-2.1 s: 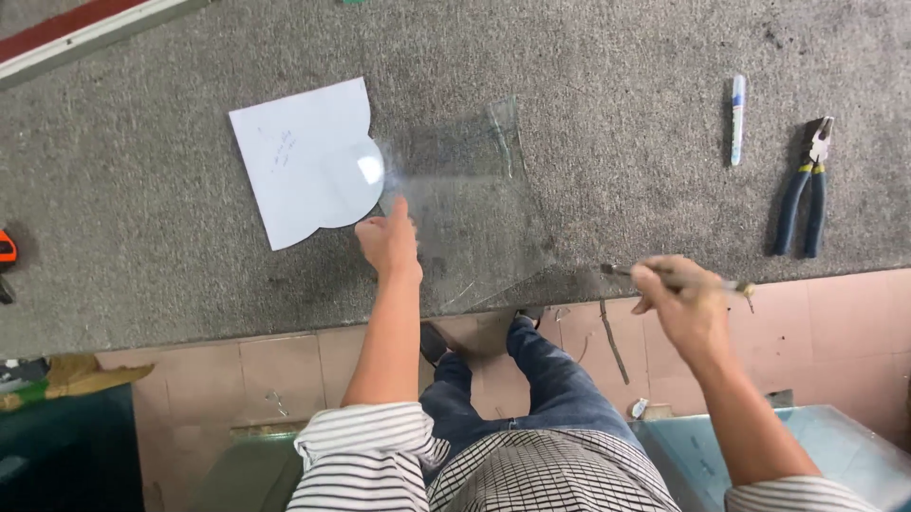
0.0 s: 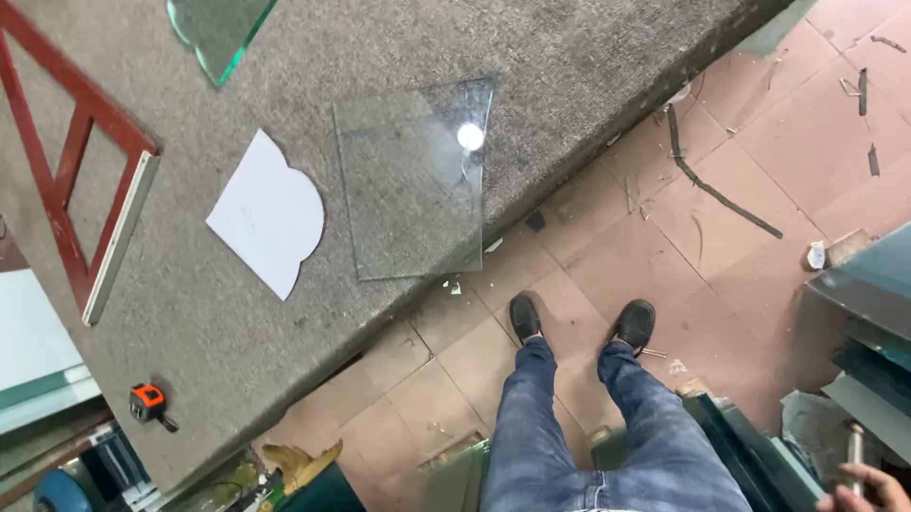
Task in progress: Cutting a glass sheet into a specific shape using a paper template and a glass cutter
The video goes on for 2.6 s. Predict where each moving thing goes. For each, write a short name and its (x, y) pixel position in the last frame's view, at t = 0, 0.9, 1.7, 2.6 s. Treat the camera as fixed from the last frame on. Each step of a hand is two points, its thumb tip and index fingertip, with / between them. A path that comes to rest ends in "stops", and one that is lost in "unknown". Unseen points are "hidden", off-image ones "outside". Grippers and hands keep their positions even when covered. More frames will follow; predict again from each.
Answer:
metal glass cutter with brass end: hidden (536, 276) (527, 275) (511, 310)
left hand: (456, 411)/(399, 350) (399, 167)/(378, 144) (403, 168)/(380, 144) (394, 170)/(372, 147)

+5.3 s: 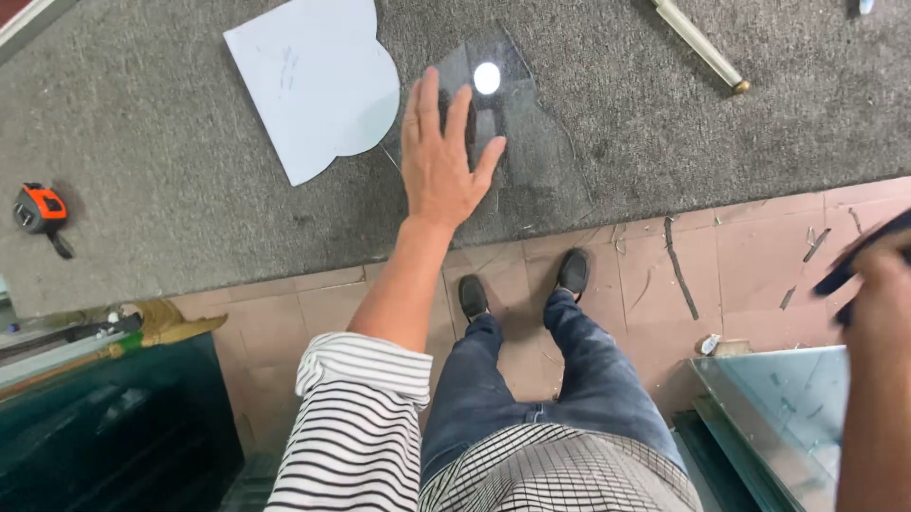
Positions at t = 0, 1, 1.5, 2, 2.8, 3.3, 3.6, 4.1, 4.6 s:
clear glass sheet with blue line: (487, 149) (475, 156) (458, 166) stops
blue-handled glass pliers: (868, 263) (520, 296) (481, 328) (488, 325) (489, 326) (491, 327) (545, 310) (575, 294) (580, 291)
left hand: (497, 136)/(462, 93) (514, 138)/(483, 89) (499, 171)/(485, 122) (503, 173)/(487, 122) (502, 174)/(485, 122) (502, 174)/(487, 122) stops
right hand: (859, 262)/(869, 251) (557, 336)/(542, 326) (511, 367)/(506, 364) (514, 356)/(513, 358) (511, 353)/(513, 360) (512, 355)/(514, 360) (558, 346)/(547, 340) (583, 326)/(578, 323) (583, 323)/(577, 319)

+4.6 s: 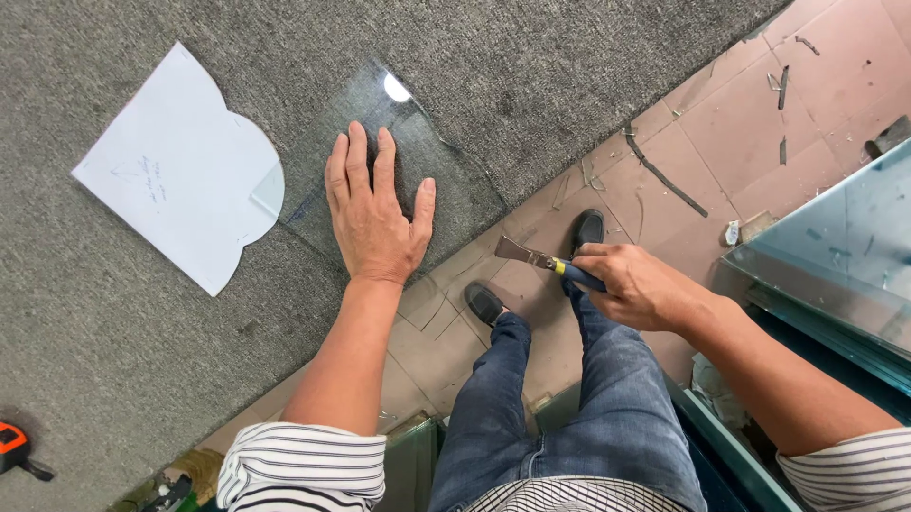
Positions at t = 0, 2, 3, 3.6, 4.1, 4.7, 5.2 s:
clear glass sheet with blue line: (382, 193) outside outside hidden outside outside outside
white scalloped paper template: (182, 171) (182, 171) (182, 171) (182, 171) (182, 171) (213, 188) (264, 204)
blue-handled glass pliers: (561, 266) outside outside outside hidden hidden hidden
right hand: (589, 290)/(581, 288) outside (468, 148)/(471, 126) (309, 49)/(306, 63) (153, 98)/(173, 82) (211, 128)/(201, 97) (294, 30)/(311, 57)

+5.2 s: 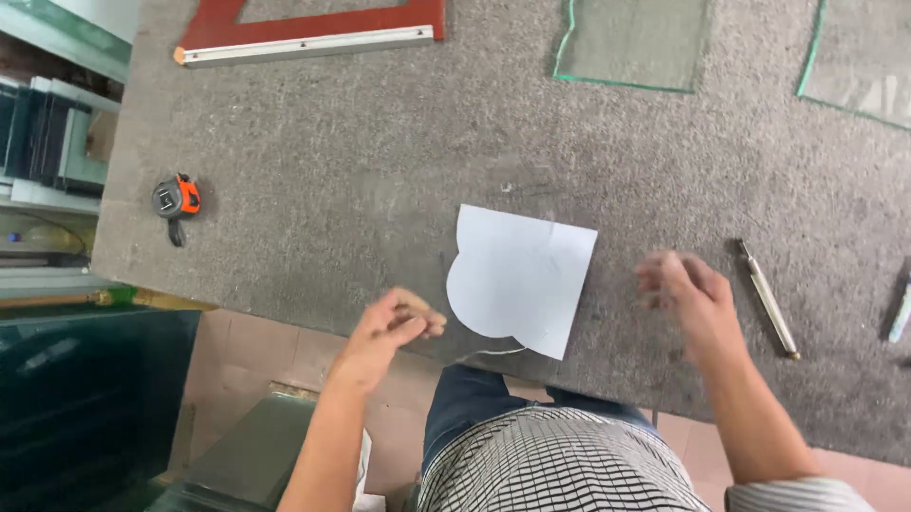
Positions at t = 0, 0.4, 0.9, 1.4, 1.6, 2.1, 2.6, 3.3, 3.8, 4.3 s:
clear glass sheet with blue line: (477, 270) (594, 256) (574, 254) (676, 296) (668, 290) (553, 274) (533, 259) (529, 256) (545, 254) (570, 259)
left hand: (424, 321)/(426, 312) (485, 295)/(488, 282) (484, 292)/(489, 279) (495, 255)/(482, 209) (466, 261)/(455, 264) (431, 285)/(430, 272) (461, 326)/(435, 277) (457, 315)/(429, 271) (456, 312)/(437, 272) (460, 311)/(448, 272)
right hand: (658, 262)/(641, 265) (608, 290)/(612, 284) (596, 287)/(596, 288) (711, 324)/(706, 319) (690, 316)/(683, 313) (580, 286)/(579, 288) (574, 288)/(574, 292) (568, 290)/(566, 292) (566, 295)/(567, 304) (627, 250)/(638, 238)

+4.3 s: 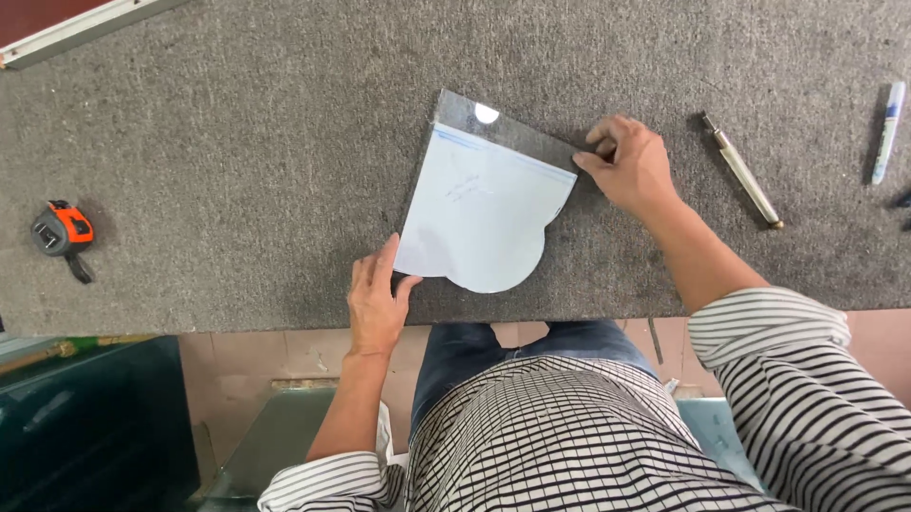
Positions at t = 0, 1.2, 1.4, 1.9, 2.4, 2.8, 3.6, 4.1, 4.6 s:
left hand: (421, 274)/(394, 235) (423, 271)/(398, 235) (424, 271)/(399, 235) (425, 270)/(383, 234) (443, 264)/(384, 228) (474, 202)/(420, 168) (480, 187)/(439, 160) stops
right hand: (585, 159)/(595, 142) (592, 170)/(604, 166) (594, 175)/(606, 172) (596, 180)/(603, 179) (597, 183)/(603, 178) (612, 204)/(609, 209) (563, 248)/(557, 245) (572, 247)/(569, 241) (574, 240)/(577, 225)

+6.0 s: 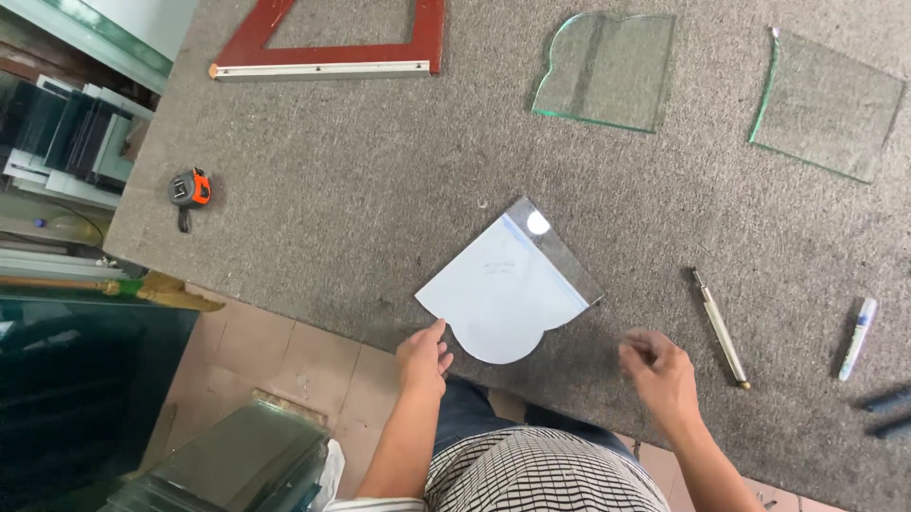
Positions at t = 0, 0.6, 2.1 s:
clear glass sheet with blue line: (508, 283) (506, 275) (547, 293)
white scalloped paper template: (500, 292) (500, 283) (533, 296)
left hand: (440, 316)/(437, 328) (455, 295)/(440, 316) (376, 91)/(352, 35)
right hand: (622, 347)/(621, 335) (620, 354)/(619, 340) (717, 340)/(730, 335)

